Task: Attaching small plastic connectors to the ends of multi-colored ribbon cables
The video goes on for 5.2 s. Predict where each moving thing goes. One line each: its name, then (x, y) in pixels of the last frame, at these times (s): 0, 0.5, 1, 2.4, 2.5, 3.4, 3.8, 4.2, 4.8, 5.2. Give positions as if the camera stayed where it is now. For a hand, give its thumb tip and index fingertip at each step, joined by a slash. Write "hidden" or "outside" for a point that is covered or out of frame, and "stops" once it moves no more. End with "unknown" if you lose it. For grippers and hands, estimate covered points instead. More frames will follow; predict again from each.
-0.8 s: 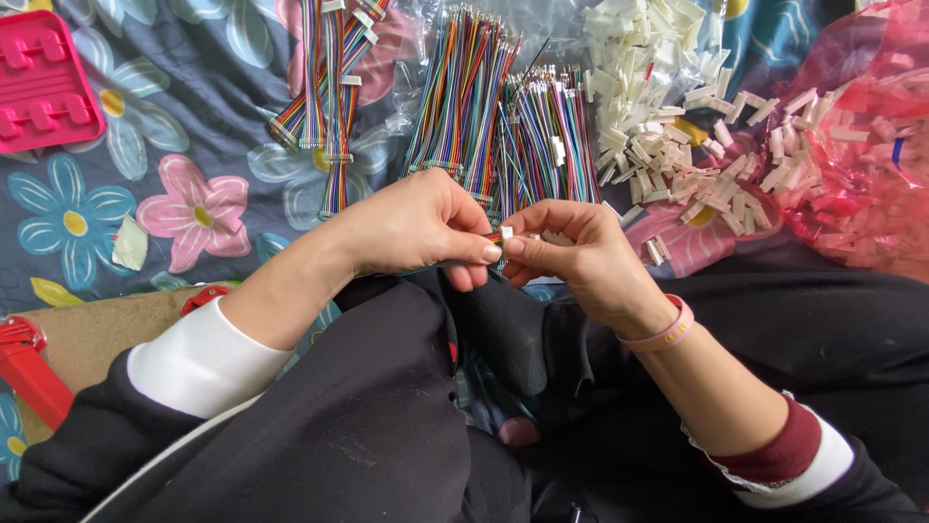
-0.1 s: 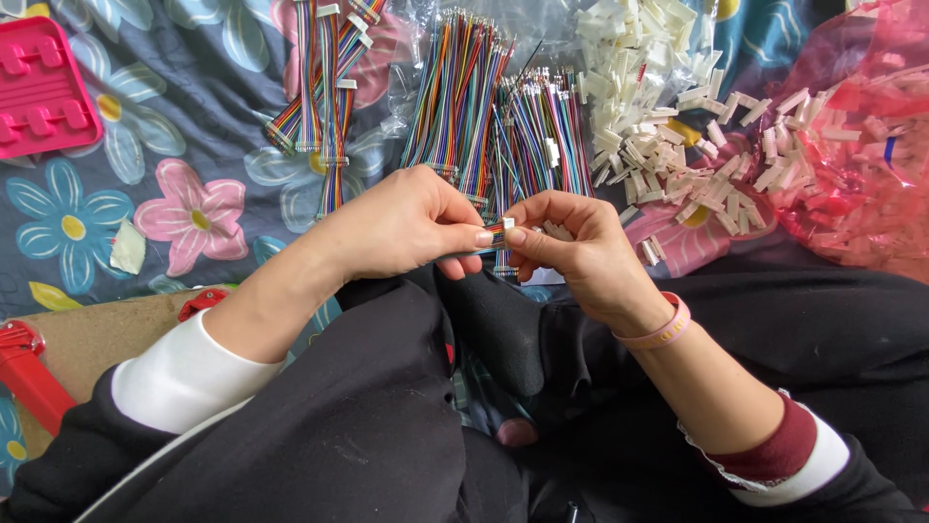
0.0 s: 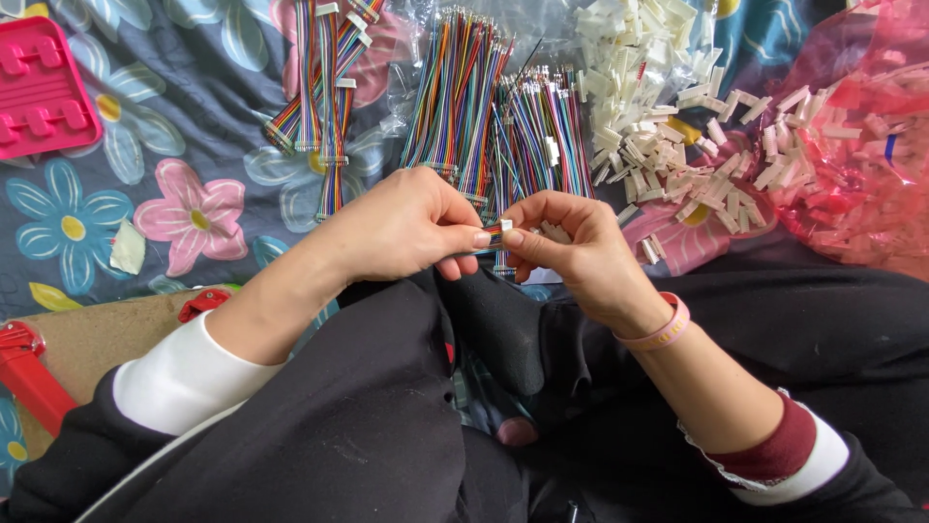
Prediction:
multi-colored ribbon cable: (491, 232) (490, 229) (474, 228) (259, 35) stops
multi-colored ribbon cable: hidden hidden hidden (476, 154) (499, 148) (474, 141) (481, 203) (493, 278) stops
small white plastic connector: (507, 225) (510, 222) (510, 217) hidden hidden hidden outside hidden hidden hidden
left hand: (479, 242)/(489, 260) (485, 241)/(492, 263) (492, 227)/(474, 248) (511, 217)/(540, 206) (514, 210)/(505, 220) (497, 152)/(516, 156) (478, 116)/(498, 117) (547, 236)/(552, 235) (546, 236)/(551, 248) (540, 228)/(543, 238)
right hand: (500, 235)/(503, 226) (506, 231)/(507, 225) (510, 222)/(507, 218) (521, 251)/(500, 280) (528, 216)/(506, 264) (496, 245)/(525, 283) (493, 278)/(512, 306) (555, 192)/(525, 194) (539, 184)/(520, 189) (556, 182)/(535, 204)

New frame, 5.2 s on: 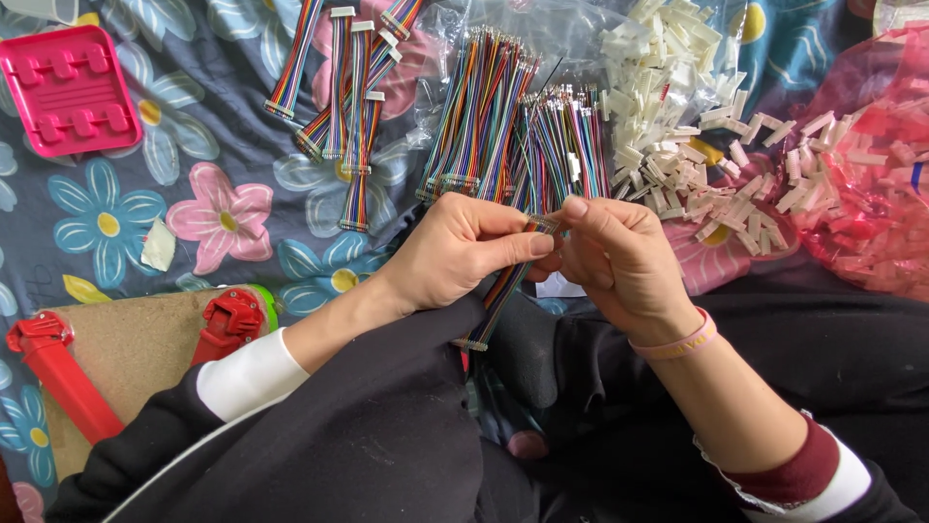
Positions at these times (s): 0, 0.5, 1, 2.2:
multi-colored ribbon cable: (504, 285) (502, 282) (416, 243) (435, 277)
small white plastic connector: hidden hidden (555, 209) (542, 244)
left hand: (553, 242)/(556, 252) (560, 235)/(555, 251) (525, 182)/(521, 203) (519, 275)/(518, 280)
right hand: (571, 199)/(550, 219) (563, 203)/(553, 197) (554, 225)/(546, 198) (556, 255)/(535, 244)

